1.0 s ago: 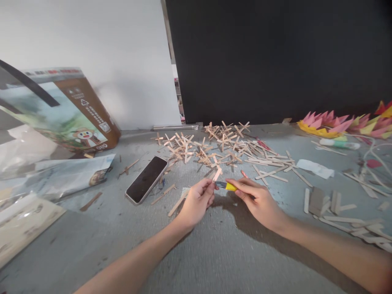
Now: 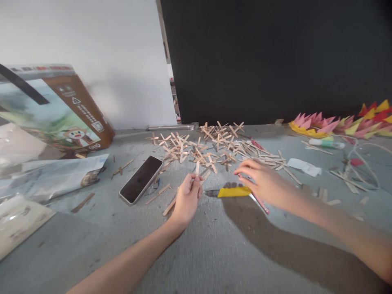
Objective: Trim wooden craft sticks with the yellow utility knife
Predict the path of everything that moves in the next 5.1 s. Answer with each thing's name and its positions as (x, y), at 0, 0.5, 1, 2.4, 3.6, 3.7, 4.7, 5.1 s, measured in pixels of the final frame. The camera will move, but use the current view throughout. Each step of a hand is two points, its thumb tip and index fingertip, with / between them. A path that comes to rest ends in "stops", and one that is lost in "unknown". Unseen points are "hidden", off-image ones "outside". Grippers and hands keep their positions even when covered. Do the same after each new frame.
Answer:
yellow utility knife: (232, 192) (232, 192) (232, 192) (232, 192) (232, 192) (232, 192) (243, 168) (263, 166)
wooden craft stick: (197, 172) (199, 177) (202, 178) (207, 186) (235, 90) (239, 105) (239, 212) (237, 217)
left hand: (201, 176)/(201, 182) (206, 182)/(204, 182) (212, 187)/(208, 178) (216, 204)/(215, 185) (241, 97)/(251, 104) (242, 113)/(252, 126) (235, 219)/(248, 208) (217, 179)/(220, 180)
right hand: (240, 179)/(234, 178) (245, 168)/(246, 172) (211, 182)/(217, 196) (218, 194)/(222, 207) (201, 199)/(183, 197) (215, 204)/(203, 200) (244, 173)/(239, 167) (269, 170)/(261, 164)

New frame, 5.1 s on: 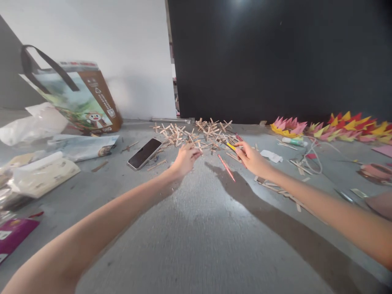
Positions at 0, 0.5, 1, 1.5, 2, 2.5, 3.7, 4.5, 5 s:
yellow utility knife: (233, 148) (218, 155) (233, 157) (225, 150) (217, 157) (216, 158) (217, 163) stops
wooden craft stick: (210, 181) (208, 185) (206, 183) (204, 181) (204, 184) stops
left hand: (200, 154)/(202, 156) (205, 179)/(209, 182) (210, 188)/(209, 188) (208, 190)/(205, 173) (208, 192)/(206, 174) (208, 193)/(207, 175) (209, 190)/(205, 175) (205, 191)/(209, 174) (210, 190)/(206, 175)
right hand: (236, 150)/(233, 147) (222, 152)/(217, 150) (227, 151)/(222, 152) (219, 139)/(222, 153) (207, 153)/(216, 166) (207, 155)/(216, 167) (203, 165)/(215, 173) stops

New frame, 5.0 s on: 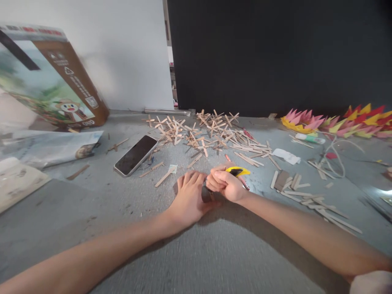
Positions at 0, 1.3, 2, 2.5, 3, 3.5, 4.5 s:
wooden craft stick: (212, 196) (212, 196) (202, 192) (207, 190) (209, 191) (209, 192) (211, 193)
left hand: (220, 203)/(214, 183) (220, 207)/(216, 174) (204, 193)/(200, 196) (212, 195)/(208, 186) (213, 202)/(212, 187) (213, 202)/(214, 187) (216, 198)/(214, 181)
right hand: (213, 173)/(227, 184) (212, 175)/(226, 185) (216, 169)/(229, 180) (221, 163)/(232, 174) (216, 166)/(227, 176) (212, 170)/(226, 179) (211, 172)/(224, 184)

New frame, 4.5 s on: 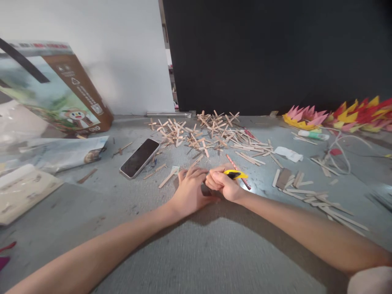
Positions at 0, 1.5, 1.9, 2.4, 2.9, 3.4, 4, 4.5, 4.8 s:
yellow utility knife: (229, 176) (235, 187) (236, 183) (234, 182) (238, 178) (240, 171) (240, 169) (234, 171) (234, 171)
wooden craft stick: (213, 193) (211, 191) (211, 190) (211, 191) (211, 190) (211, 185) (207, 192) (210, 194) (210, 194)
left hand: (218, 198)/(215, 181) (218, 198)/(210, 189) (219, 198)/(211, 187) (219, 198)/(212, 186) (218, 197)/(213, 183) (202, 179)/(203, 183) (199, 183)/(206, 182) (213, 201)/(212, 190) (214, 201)/(212, 191)
right hand: (211, 172)/(224, 184) (218, 177)/(228, 194) (222, 174)/(230, 190) (217, 174)/(227, 191) (222, 170)/(231, 185) (223, 163)/(232, 179) (225, 161)/(234, 176) (218, 168)/(228, 181) (217, 168)/(227, 180)

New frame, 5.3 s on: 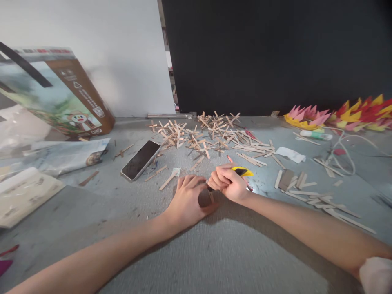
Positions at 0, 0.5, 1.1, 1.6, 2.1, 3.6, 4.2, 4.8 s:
yellow utility knife: (235, 174) (234, 174) (233, 176) (235, 176) (234, 176) (233, 180) (232, 160) (254, 176)
wooden craft stick: (211, 197) (212, 196) (212, 197) (211, 195) (210, 195) (210, 195) (211, 190) (206, 190)
left hand: (216, 205)/(213, 191) (216, 204)/(212, 192) (217, 204)/(213, 191) (218, 204)/(211, 188) (217, 204)/(215, 188) (214, 202)/(210, 174) (214, 203)/(215, 181) (211, 198)/(217, 182)
right hand: (218, 172)/(229, 183) (217, 172)/(229, 184) (214, 174)/(227, 187) (215, 171)/(226, 187) (215, 173)/(227, 187) (216, 167)/(227, 182) (231, 146)/(226, 158) (241, 176)/(235, 172)

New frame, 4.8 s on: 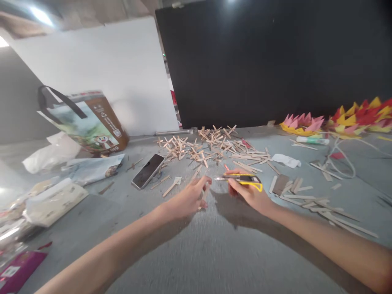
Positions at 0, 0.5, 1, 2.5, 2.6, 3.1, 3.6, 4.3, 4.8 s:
yellow utility knife: (243, 180) (243, 195) (234, 195) (233, 193) (233, 194) (233, 194) (234, 194) (231, 198) (232, 199)
wooden craft stick: (203, 194) (209, 173) (209, 170) (210, 170) (210, 170) (211, 171) stops
left hand: (208, 201)/(212, 187) (215, 170)/(216, 173) (214, 173)/(214, 172) (215, 174)/(211, 177) (215, 174)/(210, 177) (216, 176)/(215, 172) stops
right hand: (230, 179)/(227, 177) (228, 192)/(225, 185) (227, 194)/(218, 178) (227, 193)/(216, 179) (227, 194)/(216, 180) (227, 194)/(217, 178) (227, 192)/(217, 178) (226, 197)/(215, 182) (226, 197)/(213, 187)

